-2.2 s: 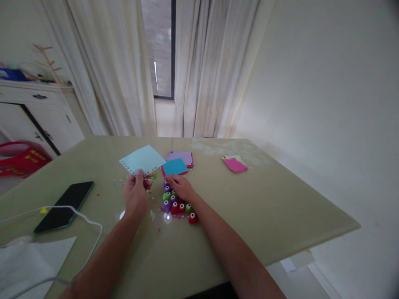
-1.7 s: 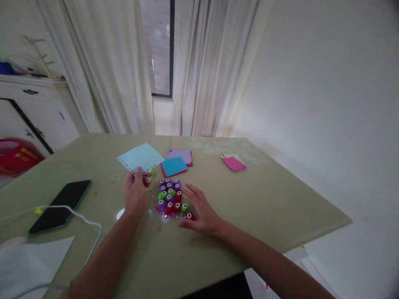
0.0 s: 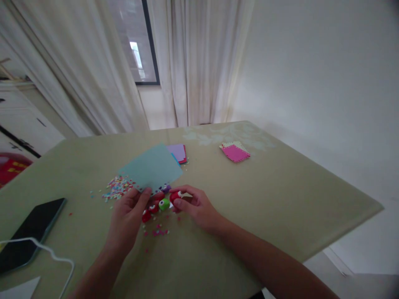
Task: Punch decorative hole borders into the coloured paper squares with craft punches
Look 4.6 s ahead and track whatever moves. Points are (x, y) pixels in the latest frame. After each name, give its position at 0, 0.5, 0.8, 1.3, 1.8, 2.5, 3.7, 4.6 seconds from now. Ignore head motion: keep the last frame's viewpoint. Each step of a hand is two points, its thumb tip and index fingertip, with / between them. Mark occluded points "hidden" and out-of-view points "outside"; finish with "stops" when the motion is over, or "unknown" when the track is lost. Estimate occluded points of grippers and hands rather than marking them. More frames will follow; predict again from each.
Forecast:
light blue paper square: (152, 169) (159, 172) (159, 172) (159, 172) (163, 174) (169, 177) (170, 179) (170, 180)
red craft punch: (176, 197) (183, 188) (183, 188) (184, 188) (185, 189) (187, 188) stops
left hand: (156, 189)/(153, 193) (162, 192)/(158, 200) (162, 193)/(158, 199) (162, 192)/(161, 199) (166, 193)/(161, 203) (171, 196)/(166, 205) (173, 196)/(170, 205) (174, 199)/(171, 207)
right hand: (173, 201)/(169, 193) (184, 187)/(183, 185) (181, 192)/(183, 187) (184, 189)/(182, 188) (183, 191)/(182, 190) (186, 187)/(187, 192) (187, 186)/(188, 194) (184, 188)/(191, 197)

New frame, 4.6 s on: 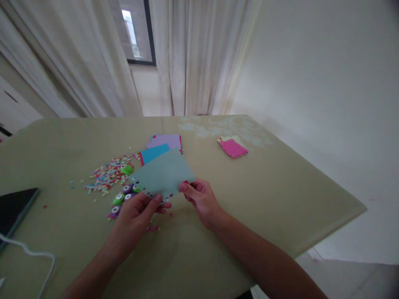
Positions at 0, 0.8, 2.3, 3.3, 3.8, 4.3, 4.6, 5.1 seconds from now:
light blue paper square: (163, 174) (130, 159) (149, 169) (150, 169) (151, 170) (152, 169) (149, 168) (152, 171)
red craft punch: (185, 185) (200, 171) stops
green craft punch: (157, 201) (157, 201) (180, 184) stops
left hand: (167, 195)/(163, 203) (138, 181)/(136, 184) (144, 187)/(145, 198) (147, 190)/(147, 199) (150, 190)/(149, 200) (149, 190)/(149, 201) (147, 189)/(147, 198) (148, 190)/(149, 201)
right hand: (179, 185)/(186, 194) (197, 170)/(196, 168) (171, 192)/(176, 183) (172, 193)/(180, 181) stops

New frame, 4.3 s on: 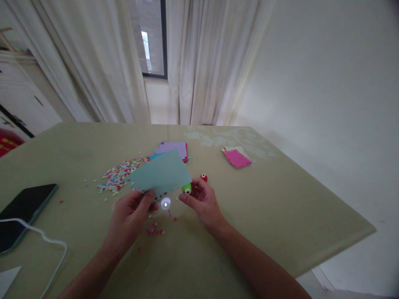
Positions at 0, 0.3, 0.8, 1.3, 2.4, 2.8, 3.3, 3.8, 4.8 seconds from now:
light blue paper square: (161, 173) (158, 172) (161, 174) (168, 179) (171, 180) (151, 169) (130, 160) (133, 164) (159, 179)
green craft punch: (187, 189) (186, 189) (187, 188) (186, 188) (190, 187) (194, 190) (201, 185) stops
red craft punch: (149, 204) (149, 204) (149, 204) (149, 204) (149, 204) (149, 204) (149, 204) (168, 207) (192, 180)
left hand: (157, 192)/(155, 203) (156, 191)/(154, 200) (157, 192)/(156, 203) (159, 195)/(157, 207) (164, 196)/(161, 208) (150, 187)/(149, 197) (133, 180)/(134, 192) (135, 181)/(135, 195) (152, 193)/(149, 206)
right hand: (178, 196)/(185, 186) (178, 197)/(186, 186) (179, 196)/(186, 186) (183, 191)/(185, 191) (184, 188)/(188, 193) (183, 193)/(191, 190) (173, 198)/(170, 188) (163, 213)/(163, 207) (184, 180)/(193, 183)

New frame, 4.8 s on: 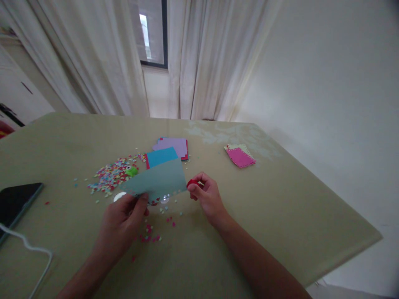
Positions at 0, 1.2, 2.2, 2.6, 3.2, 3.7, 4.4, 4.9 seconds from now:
light blue paper square: (156, 181) (162, 184) (163, 180) (160, 179) (142, 170) (157, 181) (150, 179) (151, 179)
red craft punch: (193, 184) (185, 195) (182, 194) (179, 194) hidden hidden (191, 188) (191, 188)
red craft punch: (155, 195) (155, 195) (155, 195) (155, 195) (155, 195) (155, 195) (161, 199) (165, 197)
left hand: (148, 197)/(145, 210) (149, 196)/(147, 207) (151, 195)/(149, 207) (149, 193)/(147, 205) (131, 188)/(130, 199) (142, 199)/(144, 210) (136, 196)/(139, 208) (136, 197)/(139, 207)
right hand: (184, 184)/(193, 186) (171, 206)/(179, 199) (176, 195)/(182, 199) (175, 195)/(176, 194) (182, 186)/(180, 182) (175, 196)/(177, 187) (164, 203)/(160, 194) (164, 204)/(166, 197)

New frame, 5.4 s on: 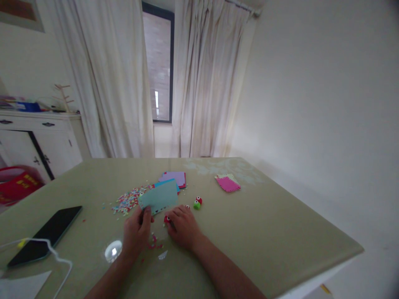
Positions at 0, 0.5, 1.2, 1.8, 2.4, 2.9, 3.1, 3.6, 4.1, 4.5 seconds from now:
light blue paper square: (160, 197) (160, 198) (162, 199) (162, 200) (165, 202) (156, 196) (154, 195) (149, 194) (146, 194) (144, 194)
red craft punch: (167, 219) (168, 219) (168, 219) (168, 220) (168, 220) (169, 220) (168, 220) (168, 220) (176, 208) (183, 202)
right hand: (168, 223)/(165, 218) (167, 225)/(166, 217) (168, 224)/(166, 218) (168, 225)/(166, 219) (167, 225)/(168, 221) (167, 226)/(166, 219) (167, 226)/(166, 218) (166, 227)/(165, 220) (174, 213)/(175, 205) (180, 202)/(179, 200)

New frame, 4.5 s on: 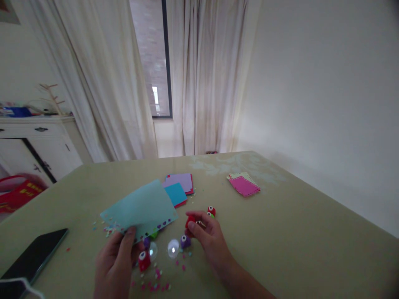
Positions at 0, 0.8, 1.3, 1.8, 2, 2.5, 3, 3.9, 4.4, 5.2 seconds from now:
light blue paper square: (141, 211) (146, 213) (169, 223) (169, 220) (167, 220) (169, 220) (171, 221) (170, 223) (169, 223) (144, 207)
red craft punch: (192, 222) (195, 227) (200, 222) (200, 221) (198, 221) (197, 223) (192, 233) (190, 235) (189, 235) (201, 231)
left hand: (135, 228)/(135, 235) (138, 229)/(139, 239) (157, 236)/(152, 255) (159, 236)/(155, 254) (158, 236)/(154, 253) (159, 236)/(154, 254) (161, 233)/(157, 250) (166, 235)/(162, 253) (167, 236)/(162, 253) (143, 223)/(138, 248)
right hand: (189, 222)/(187, 215) (194, 219)/(188, 223) (201, 213)/(193, 213) (200, 215)/(192, 215) (202, 212)/(193, 214) (197, 218)/(192, 218) (187, 229)/(189, 235) (185, 235)/(185, 238) (183, 235)/(186, 239) (197, 230)/(196, 222)

